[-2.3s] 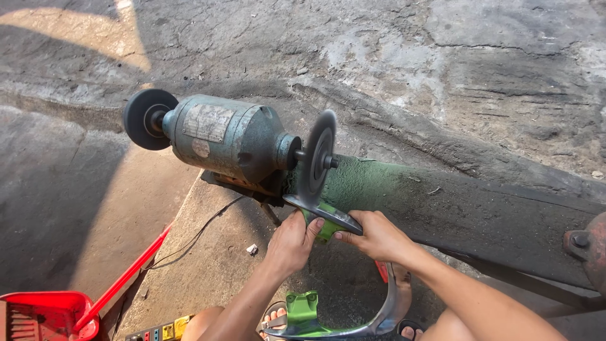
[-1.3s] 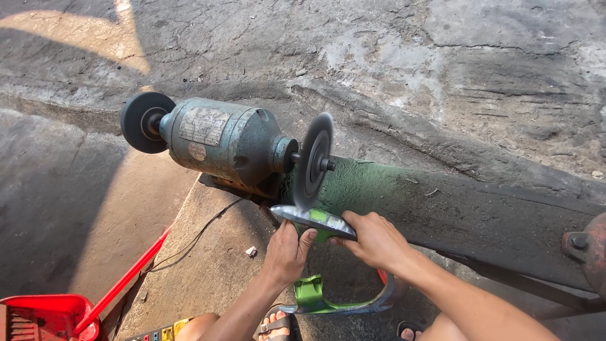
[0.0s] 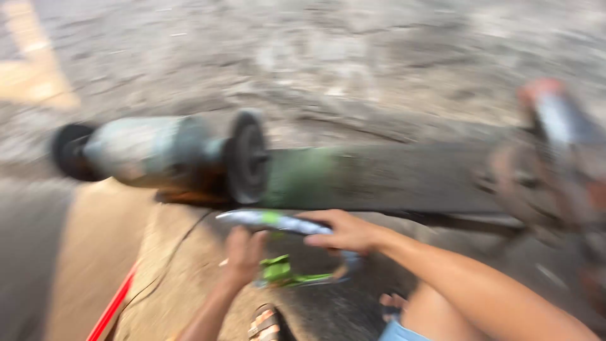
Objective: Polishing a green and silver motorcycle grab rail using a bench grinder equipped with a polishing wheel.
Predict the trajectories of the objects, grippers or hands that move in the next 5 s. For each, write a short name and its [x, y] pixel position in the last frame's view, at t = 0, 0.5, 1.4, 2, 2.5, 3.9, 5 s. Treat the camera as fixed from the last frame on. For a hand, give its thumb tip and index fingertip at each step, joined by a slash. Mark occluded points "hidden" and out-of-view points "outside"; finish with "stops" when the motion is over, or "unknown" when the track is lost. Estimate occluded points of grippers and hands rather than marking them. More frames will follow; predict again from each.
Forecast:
green and silver motorcycle grab rail: [278, 222] [269, 221] [257, 223] [250, 224] [246, 223] [252, 226] [262, 225]
left hand: [265, 232]/[255, 241] [253, 231]/[250, 232] [244, 235]/[241, 238] [237, 234]/[234, 238] [234, 237]/[231, 237] [241, 238]/[237, 241] [247, 237]/[245, 238]
right hand: [310, 244]/[300, 224] [287, 233]/[286, 221] [276, 237]/[279, 224] [270, 237]/[274, 225] [264, 239]/[270, 227] [272, 241]/[279, 230] [280, 241]/[284, 230]

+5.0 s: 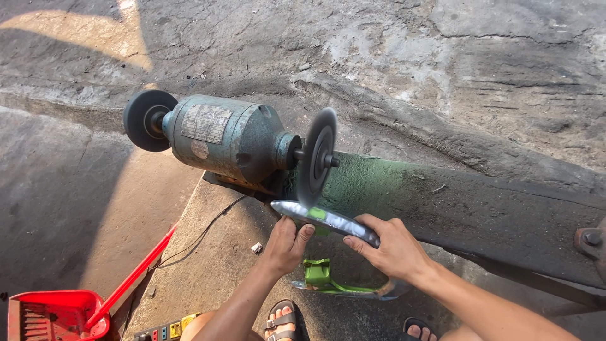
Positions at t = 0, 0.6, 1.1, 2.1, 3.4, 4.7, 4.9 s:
left hand: [310, 228]/[307, 226] [304, 228]/[298, 229] [308, 227]/[305, 230] [309, 230]/[304, 228] [318, 230]/[313, 228] [318, 214]/[310, 221] [313, 213]/[306, 221]
right hand: [349, 242]/[352, 230] [341, 242]/[345, 229] [343, 243]/[349, 229] [346, 244]/[353, 228] [356, 247]/[361, 230] [351, 232]/[353, 224] [349, 229]/[351, 222]

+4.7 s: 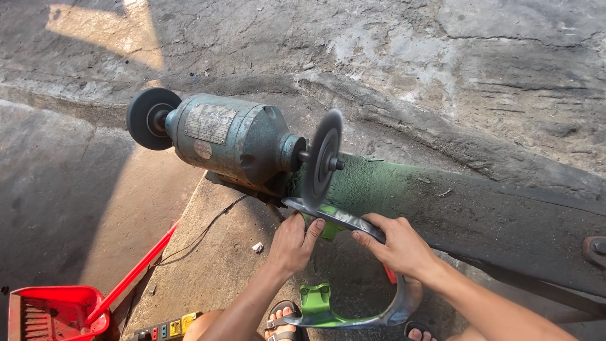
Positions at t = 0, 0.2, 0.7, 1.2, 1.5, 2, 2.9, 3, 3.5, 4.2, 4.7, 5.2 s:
left hand: [323, 217]/[315, 224] [319, 216]/[311, 223] [331, 240]/[313, 229] [332, 239]/[311, 229] [333, 239]/[312, 229] [332, 237]/[309, 228] [333, 237]/[310, 228] [334, 236]/[311, 227] [330, 237]/[308, 228] [332, 238]/[311, 229] [327, 242]/[305, 232] [324, 241]/[304, 232]

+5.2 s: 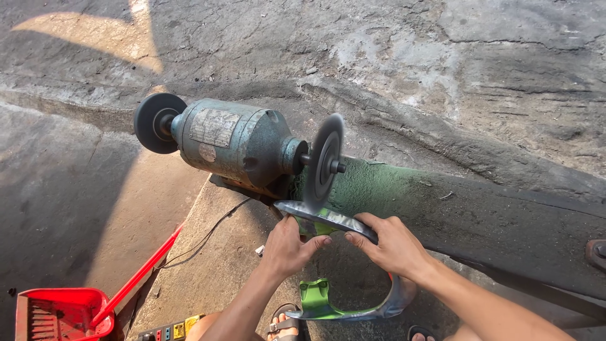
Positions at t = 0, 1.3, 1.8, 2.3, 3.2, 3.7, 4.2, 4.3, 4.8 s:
left hand: [324, 243]/[304, 234] [333, 239]/[317, 230] [335, 237]/[317, 226] [327, 238]/[310, 228] [325, 240]/[306, 231] [324, 240]/[306, 231] [327, 239]/[306, 230] [328, 238]/[305, 232] [324, 243]/[300, 237]

